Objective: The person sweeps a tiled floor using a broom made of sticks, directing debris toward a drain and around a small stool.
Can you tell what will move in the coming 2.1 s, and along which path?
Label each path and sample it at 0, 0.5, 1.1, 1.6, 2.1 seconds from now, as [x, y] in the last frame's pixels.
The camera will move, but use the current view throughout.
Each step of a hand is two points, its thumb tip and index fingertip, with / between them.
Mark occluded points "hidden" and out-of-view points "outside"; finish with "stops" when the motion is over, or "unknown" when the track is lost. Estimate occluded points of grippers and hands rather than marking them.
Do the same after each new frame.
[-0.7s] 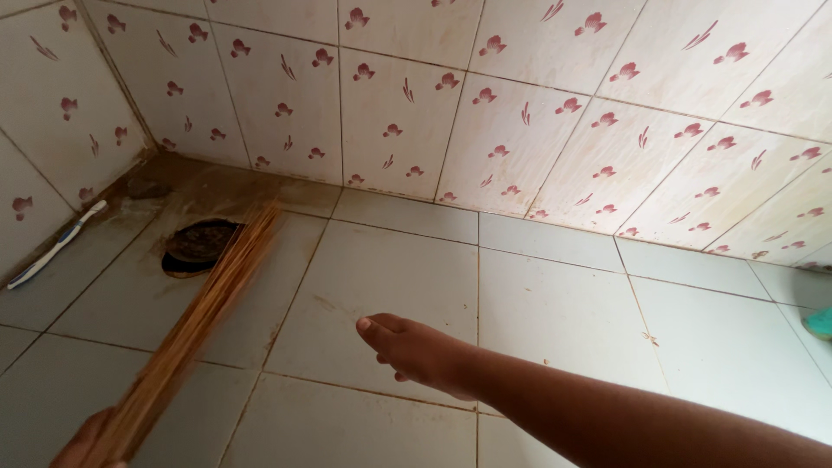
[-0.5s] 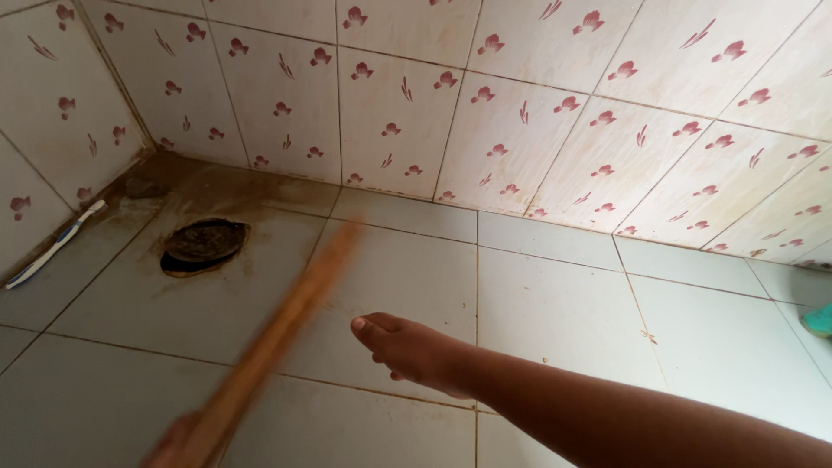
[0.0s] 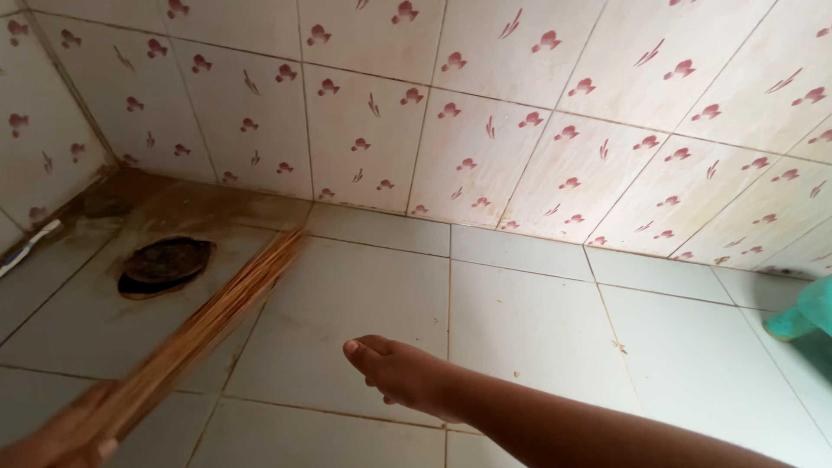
stick broom: [198, 333] [352, 293] [308, 302] [180, 300] [289, 324]
left hand: [159, 405]/[145, 369] [288, 359]/[281, 318] [245, 383]/[230, 356] [137, 389]/[118, 385] [220, 417]/[205, 381]
right hand: [347, 343]/[350, 353] [370, 337]/[368, 345] [377, 341]/[379, 357] [376, 339]/[374, 354] [367, 348]/[368, 364]

